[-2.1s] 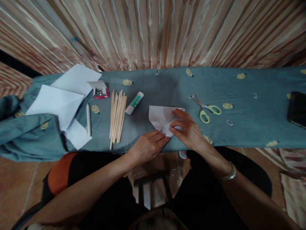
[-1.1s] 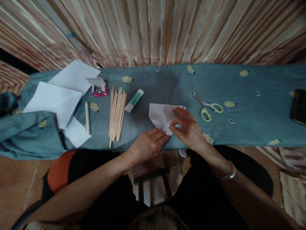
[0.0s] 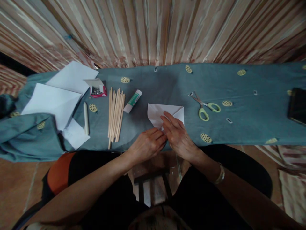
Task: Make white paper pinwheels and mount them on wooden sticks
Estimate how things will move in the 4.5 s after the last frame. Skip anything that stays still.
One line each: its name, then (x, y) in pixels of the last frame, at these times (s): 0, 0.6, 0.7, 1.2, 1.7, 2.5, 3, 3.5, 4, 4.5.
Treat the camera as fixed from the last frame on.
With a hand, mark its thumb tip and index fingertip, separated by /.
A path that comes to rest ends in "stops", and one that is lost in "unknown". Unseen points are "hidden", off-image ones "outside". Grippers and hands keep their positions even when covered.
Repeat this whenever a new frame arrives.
left hand: (165, 142)/(165, 141) (161, 139)/(165, 135) (157, 135)/(162, 132) (155, 129)/(159, 126) (165, 140)/(165, 137) (161, 141)/(161, 140) (165, 144)/(168, 136) (169, 147)/(176, 139) stops
right hand: (168, 132)/(153, 126) (179, 109)/(176, 101) (181, 109)/(179, 103) (182, 120)/(180, 113) (183, 121)/(180, 113) (183, 132)/(177, 124) (178, 131)/(177, 131) (177, 129)/(178, 131) stops

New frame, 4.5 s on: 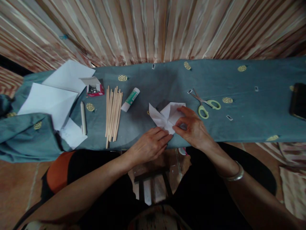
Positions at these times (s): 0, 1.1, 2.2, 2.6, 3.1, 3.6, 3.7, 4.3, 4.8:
white paper pinwheel: (167, 119) (167, 120) (165, 118) (166, 118) (165, 120) (166, 118) (166, 119) (166, 127) (165, 129)
left hand: (167, 145)/(173, 137) (167, 146)/(173, 137) (167, 145)/(171, 138) (167, 142)/(173, 135) (167, 142)/(172, 136) (166, 140)/(170, 133) (164, 139)/(169, 133) (173, 152)/(174, 139) (162, 146)/(167, 143)
right hand: (175, 126)/(176, 130) (174, 127)/(167, 126) (172, 128)/(165, 127) (171, 130)/(165, 124) (171, 130)/(164, 125) (176, 108)/(175, 99) (178, 108)/(176, 101) (186, 123)/(182, 119) (189, 130)/(177, 126)

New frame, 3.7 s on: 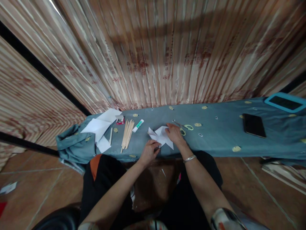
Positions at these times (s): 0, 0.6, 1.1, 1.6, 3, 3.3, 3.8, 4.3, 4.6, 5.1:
left hand: (158, 149)/(162, 145) (164, 157)/(164, 147) (156, 152)/(160, 151) (153, 152)/(155, 151) (155, 153)/(158, 147) (155, 152)/(159, 149) stops
right hand: (167, 129)/(166, 125) (172, 138)/(171, 136) (172, 141)/(166, 139) (169, 143)/(163, 143) (160, 144)/(161, 145) stops

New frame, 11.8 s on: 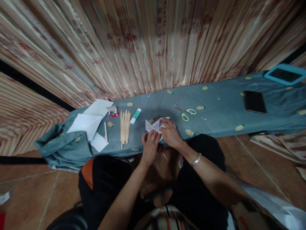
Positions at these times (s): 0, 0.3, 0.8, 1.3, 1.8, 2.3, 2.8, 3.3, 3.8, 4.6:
white paper pinwheel: (156, 127) (156, 127) (156, 126) (156, 126) (157, 129) (157, 129) (153, 131) (150, 133) stops
left hand: (158, 146)/(161, 134) (158, 146)/(161, 134) (158, 146)/(161, 135) (158, 146)/(160, 134) (153, 150)/(152, 140) (150, 145)/(144, 138) (141, 130)/(152, 131) (146, 133)/(148, 131) (153, 137)/(152, 133) (152, 136)/(149, 132)
right hand: (163, 131)/(158, 131) (164, 131)/(159, 132) (162, 131)/(158, 132) (161, 134)/(158, 132) (159, 143)/(158, 131) (163, 133)/(157, 132) (161, 135)/(154, 133) (152, 146)/(150, 135) (154, 140)/(150, 137) (167, 126)/(157, 127)

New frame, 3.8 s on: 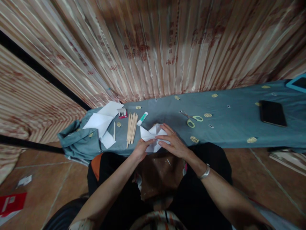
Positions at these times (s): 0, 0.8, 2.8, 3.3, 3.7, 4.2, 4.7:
white paper pinwheel: (154, 137) (155, 136) (89, 117) (87, 119) (92, 118) (115, 114) (134, 114)
left hand: (157, 139)/(156, 135) (157, 138)/(154, 135) (92, 122)/(85, 118) (89, 124)/(83, 120) (93, 121)/(87, 118) (118, 117)/(115, 113) (136, 117)/(132, 115)
right hand: (158, 143)/(155, 139) (171, 130)/(162, 131) unknown

